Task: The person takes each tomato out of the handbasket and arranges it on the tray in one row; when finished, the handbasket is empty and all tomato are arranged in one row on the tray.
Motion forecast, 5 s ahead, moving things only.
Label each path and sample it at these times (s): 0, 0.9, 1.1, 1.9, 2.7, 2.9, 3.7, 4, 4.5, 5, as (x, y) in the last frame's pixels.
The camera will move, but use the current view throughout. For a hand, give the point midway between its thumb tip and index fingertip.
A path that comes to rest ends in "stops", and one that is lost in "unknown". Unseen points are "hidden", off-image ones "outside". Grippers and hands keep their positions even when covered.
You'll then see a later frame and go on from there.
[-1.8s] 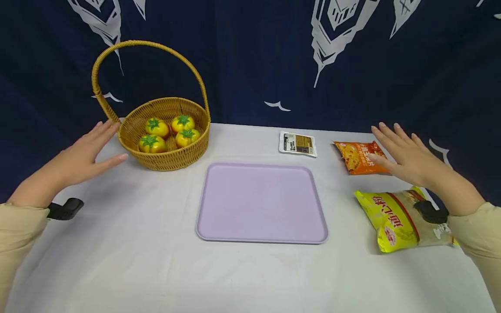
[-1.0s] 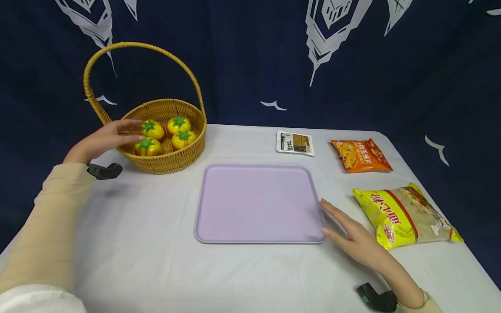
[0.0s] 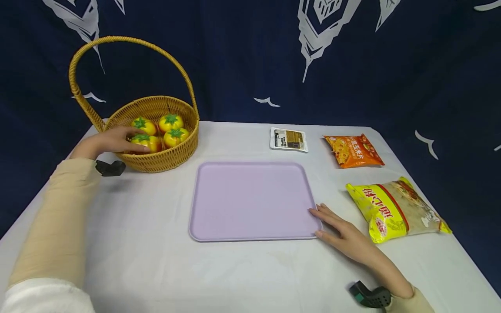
yellow-red tomato: (146, 144) (285, 159) (292, 165) (295, 168) stops
yellow-red tomato: (176, 137) (176, 137) (176, 137) (176, 137) (176, 137) (176, 137) (176, 120) (218, 124) (266, 161) (266, 166)
left hand: (153, 141) (291, 156) (299, 161) (262, 131) (179, 128) (183, 135) (180, 116) (221, 120) (271, 156) (272, 160)

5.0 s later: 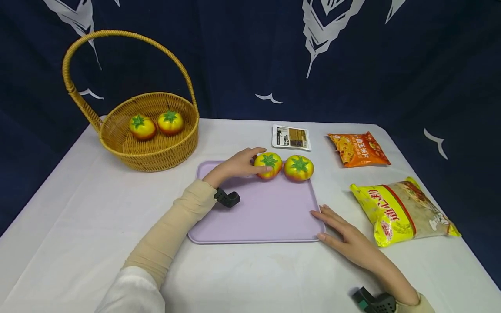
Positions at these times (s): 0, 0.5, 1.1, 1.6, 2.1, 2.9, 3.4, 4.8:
yellow-red tomato: (171, 123) (171, 123) (171, 123) (171, 123) (177, 130) (211, 138) (236, 161) (238, 171)
left hand: (274, 160) (262, 152) (167, 89) (178, 112) (184, 125) (220, 137) (242, 158) (139, 102)

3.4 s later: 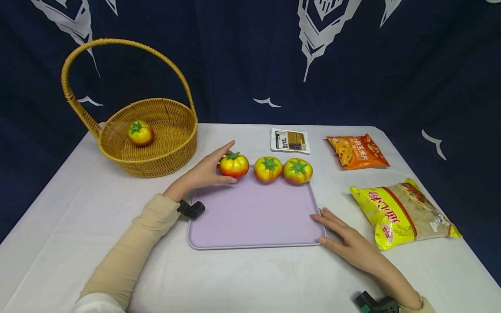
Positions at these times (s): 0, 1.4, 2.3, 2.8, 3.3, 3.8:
yellow-red tomato: (141, 134) (141, 134) (145, 135) (145, 133) (155, 126) (197, 167)
left hand: (241, 161) (138, 108) (153, 130) (153, 128) (161, 125) (206, 167)

